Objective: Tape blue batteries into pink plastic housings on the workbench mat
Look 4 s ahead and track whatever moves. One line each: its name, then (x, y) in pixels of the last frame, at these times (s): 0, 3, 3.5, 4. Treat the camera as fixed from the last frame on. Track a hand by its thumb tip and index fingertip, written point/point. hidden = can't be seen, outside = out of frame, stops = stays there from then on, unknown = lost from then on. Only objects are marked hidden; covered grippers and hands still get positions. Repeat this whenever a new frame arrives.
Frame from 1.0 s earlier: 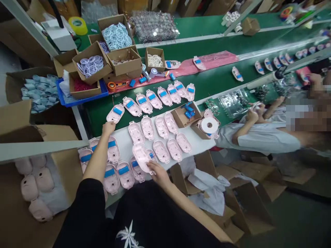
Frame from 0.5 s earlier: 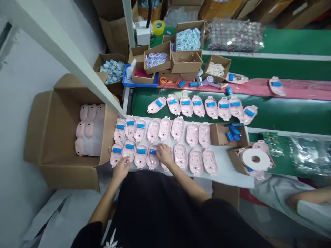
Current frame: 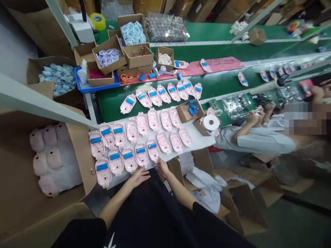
pink housing with blue battery: (153, 150) (136, 97) stops
empty pink housing: hidden (149, 174) (142, 153) (146, 153)
empty pink housing: hidden (173, 164) (155, 148) (154, 148)
left hand: (147, 165)/(147, 169) (147, 173)/(140, 164) (142, 139)/(140, 138) (143, 146)/(138, 141)
right hand: (158, 157)/(156, 161) (179, 170)/(178, 168) (160, 150)/(156, 146) (157, 156)/(156, 147)

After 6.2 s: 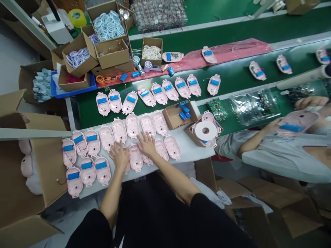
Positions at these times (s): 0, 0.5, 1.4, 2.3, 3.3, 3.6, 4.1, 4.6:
pink housing with blue battery: (80, 143) (80, 143) (84, 137) (100, 111) stops
pink housing with blue battery: (93, 143) (93, 143) (99, 135) (112, 107) stops
empty pink housing: hidden hidden hidden hidden outside (25, 177) (87, 142) (84, 143)
empty pink housing: hidden hidden hidden hidden hidden (76, 155) (97, 139) (96, 140)
left hand: (127, 147)/(120, 139) (124, 133)/(117, 127) (83, 145)/(87, 147) (32, 182)/(40, 187) outside outside/(5, 186) (81, 139)/(83, 132) (83, 151)/(85, 144)
right hand: (137, 143)/(137, 135) (135, 137)/(135, 129) (105, 136)/(105, 142) (44, 185)/(57, 187) (11, 184)/(15, 180) (76, 152)/(74, 142) (102, 137)/(101, 128) (96, 152)/(97, 147)

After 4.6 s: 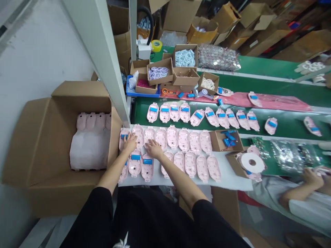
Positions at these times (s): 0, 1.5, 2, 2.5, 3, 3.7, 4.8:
pink housing with blue battery: (124, 138) (138, 144) (133, 146) (132, 145) (135, 149) (144, 112) (154, 112)
pink housing with blue battery: (135, 163) (135, 163) (143, 121) (153, 123) (155, 147) (154, 113) (165, 112)
left hand: (136, 142)/(138, 137) (133, 145)/(138, 143) (135, 150)/(135, 142) (141, 145)/(139, 140) (129, 148)/(128, 149) (148, 113)/(144, 111) (95, 157)/(98, 154)
right hand: (147, 147)/(146, 143) (144, 155)/(141, 157) (152, 121)/(151, 123) (162, 129)/(161, 129) (164, 155)/(162, 154) (160, 117)/(159, 119) (132, 170)/(138, 178)

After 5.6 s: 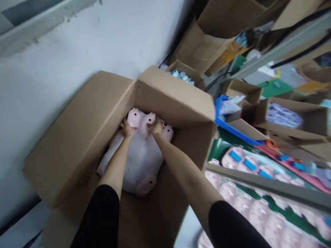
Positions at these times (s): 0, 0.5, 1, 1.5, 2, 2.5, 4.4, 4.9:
empty pink housing: (213, 175) (213, 175) (213, 175) (220, 176) (222, 190) stops
pink housing with blue battery: (226, 244) (226, 238) (226, 238) (226, 238) (220, 238) outside hidden hidden
empty pink housing: (134, 118) (156, 215) (179, 194) (192, 182) stops
empty pink housing: (147, 124) (223, 245) (208, 212) outside outside (219, 234) hidden outside
empty pink housing: hidden hidden hidden hidden hidden hidden (130, 205) outside
empty pink housing: hidden hidden hidden hidden hidden hidden (161, 140) outside
left hand: (133, 127)/(124, 121) (143, 238)/(156, 233) unknown
right hand: (147, 124)/(152, 118) outside outside/(215, 229) outside outside outside (174, 148)/(169, 140) (235, 246)/(236, 246)

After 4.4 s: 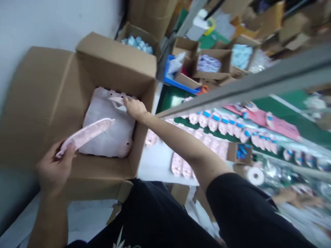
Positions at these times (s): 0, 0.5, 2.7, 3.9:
empty pink housing: (87, 135) (172, 170) (183, 171) (172, 165)
empty pink housing: (119, 102) (177, 165) (180, 163) (180, 163)
empty pink housing: hidden hidden outside (170, 177)
left hand: (72, 144)/(65, 140) (168, 154)/(168, 152) (142, 199)/(144, 193) (141, 167)/(140, 167)
right hand: (131, 106)/(128, 101) (183, 159)/(183, 159) (184, 203)/(179, 202) (162, 171)/(161, 176)

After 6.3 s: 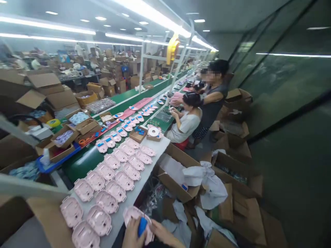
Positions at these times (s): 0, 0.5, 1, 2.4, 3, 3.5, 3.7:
pink housing with blue battery: (139, 224) (90, 158) (103, 145) stops
white tape roll: (154, 132) (154, 132) (154, 132) (135, 148) (143, 158) (143, 164) (142, 163)
blue battery with wire: hidden hidden hidden (143, 123) (150, 135) (151, 140) (147, 147)
left hand: (144, 227)/(142, 215) (97, 157)/(95, 159) (129, 141)/(128, 139) (141, 151)/(136, 144) (145, 163)/(146, 155) (145, 171)/(146, 161) (142, 170)/(145, 159)

